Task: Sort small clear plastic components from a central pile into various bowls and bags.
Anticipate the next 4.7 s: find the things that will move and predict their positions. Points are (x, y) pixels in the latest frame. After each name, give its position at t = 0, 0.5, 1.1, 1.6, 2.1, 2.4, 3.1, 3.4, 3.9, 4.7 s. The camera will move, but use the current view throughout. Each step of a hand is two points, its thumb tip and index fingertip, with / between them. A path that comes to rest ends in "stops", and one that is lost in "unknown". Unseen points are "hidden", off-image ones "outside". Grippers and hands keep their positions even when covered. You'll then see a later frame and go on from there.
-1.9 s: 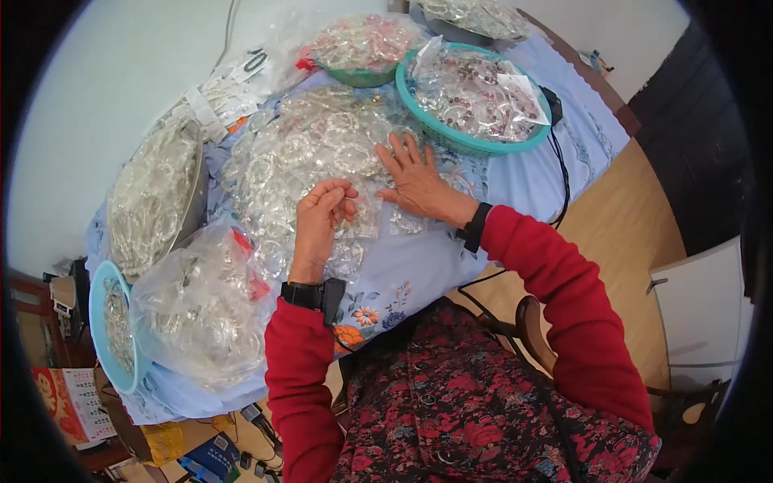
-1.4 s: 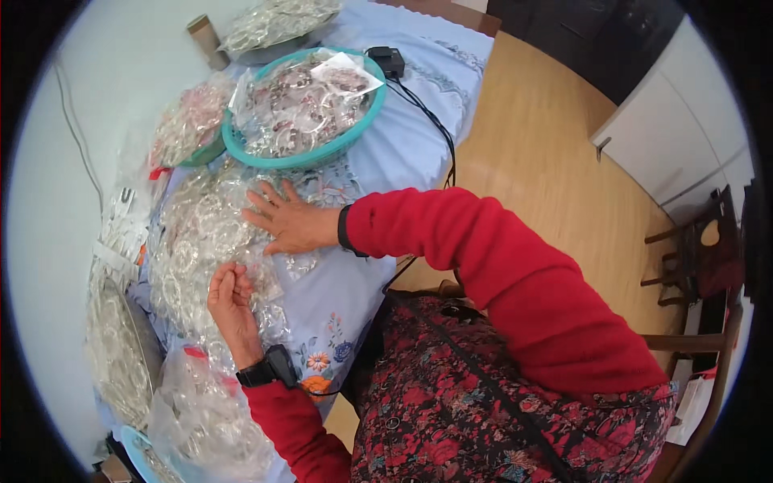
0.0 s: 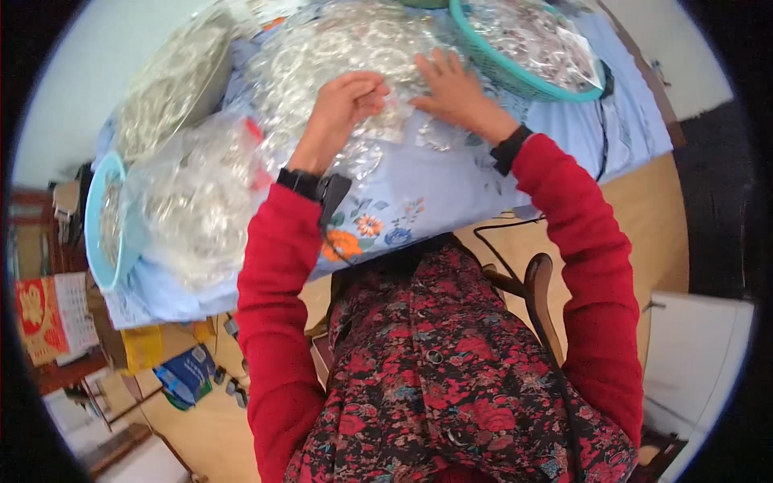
left hand: (368, 80)/(378, 77) (337, 30)/(344, 28) outside (368, 11)/outside (370, 28)/(367, 28) (417, 45)/(412, 48) (483, 143)/(488, 129) (484, 149)/(486, 136) (478, 140)/(484, 134) (371, 139)/(367, 121)
right hand: (419, 99)/(421, 56) (394, 96)/(390, 55) (318, 169)/(306, 147) (321, 152)/(310, 146) (348, 150)/(339, 138) outside outside outside (357, 42)/(359, 35) (446, 79)/(444, 77)

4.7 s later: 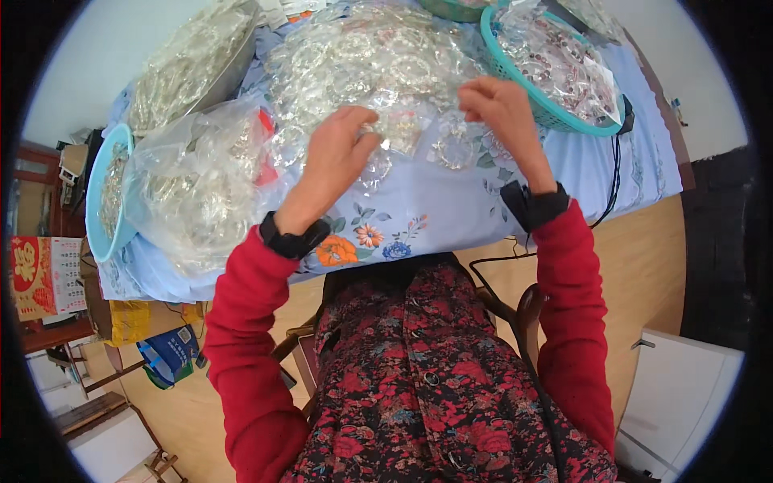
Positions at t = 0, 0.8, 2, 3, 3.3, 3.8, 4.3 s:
small clear bag with silver bracelet: (453, 146) (464, 144) (439, 132) (222, 47) (200, 29) (191, 38) hidden
left hand: (379, 146)/(378, 127) (351, 152)/(351, 127) (387, 135)/(391, 131) (225, 60)/(230, 58) (206, 44)/(212, 38) (193, 56)/(197, 44) (344, 12)/(337, 7)
right hand: (464, 95)/(462, 92) (458, 157)/(465, 119) (444, 136)/(429, 144) (440, 144)/(428, 146) (437, 146)/(426, 147) (433, 152)/(423, 151) (429, 160)/(419, 158)

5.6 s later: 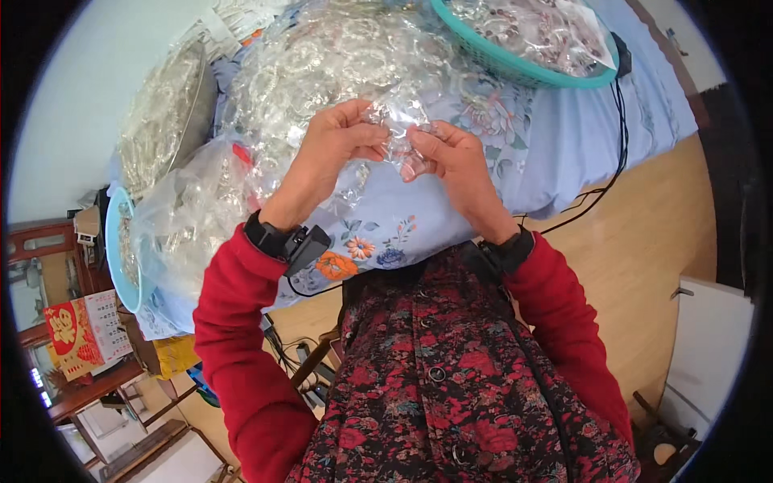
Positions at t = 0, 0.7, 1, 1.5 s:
small clear bag with bracelet: (397, 121) (390, 120) (404, 74) (365, 26)
left hand: (381, 125)/(383, 113) (352, 105)/(359, 105) (373, 58)/(376, 67) (340, 12)/(347, 13)

